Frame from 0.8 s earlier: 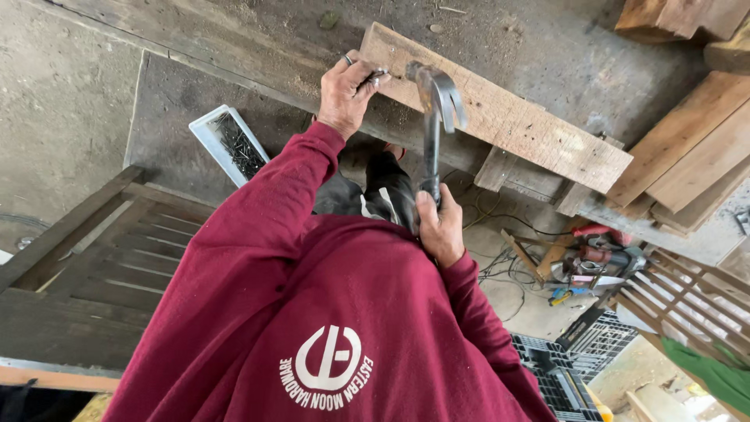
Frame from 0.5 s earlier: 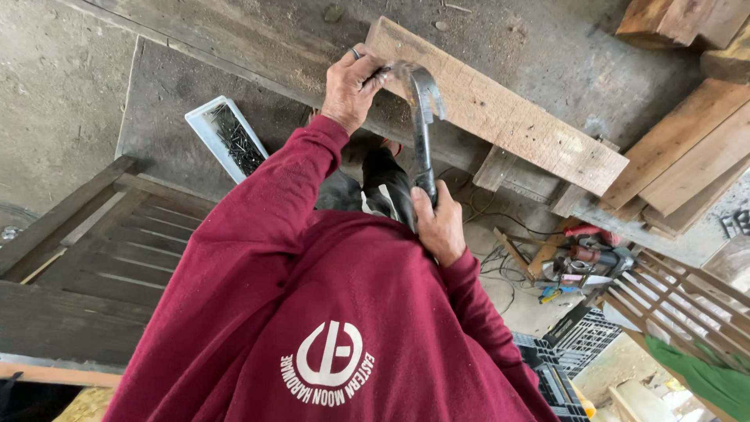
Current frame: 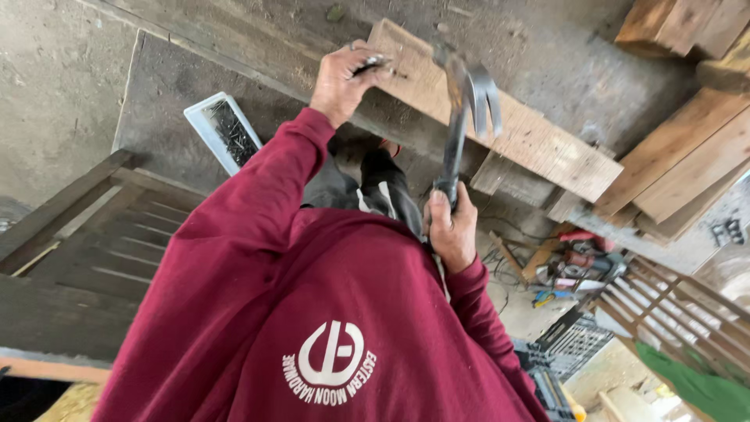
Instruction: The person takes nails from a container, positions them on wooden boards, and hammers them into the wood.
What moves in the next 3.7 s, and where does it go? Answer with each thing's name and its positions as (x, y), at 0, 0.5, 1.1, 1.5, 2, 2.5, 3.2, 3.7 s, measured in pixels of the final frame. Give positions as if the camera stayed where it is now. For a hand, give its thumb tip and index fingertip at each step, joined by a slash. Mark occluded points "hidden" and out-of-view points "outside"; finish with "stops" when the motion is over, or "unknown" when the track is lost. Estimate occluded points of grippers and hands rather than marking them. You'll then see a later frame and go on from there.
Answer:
claw hammer with black grip: (456, 135) (446, 131) (596, 229) (674, 134) (669, 111) (653, 109) (444, 140) (390, 156)
small bunch of dark nails: (368, 64) (384, 2) (386, 4) (380, 5) outside (377, 7) outside outside
left hand: (391, 72)/(388, 59) outside/(386, 18) outside/(390, 24) outside/(383, 24) outside/(383, 19) outside/(384, 22) outside/(387, 7) outside
right hand: (437, 191)/(434, 198) (433, 190)/(431, 192) (494, 254)/(478, 205) (554, 194)/(504, 182) (507, 245)/(493, 183) (553, 187)/(518, 182) (424, 178)/(428, 175) (407, 196)/(428, 197)

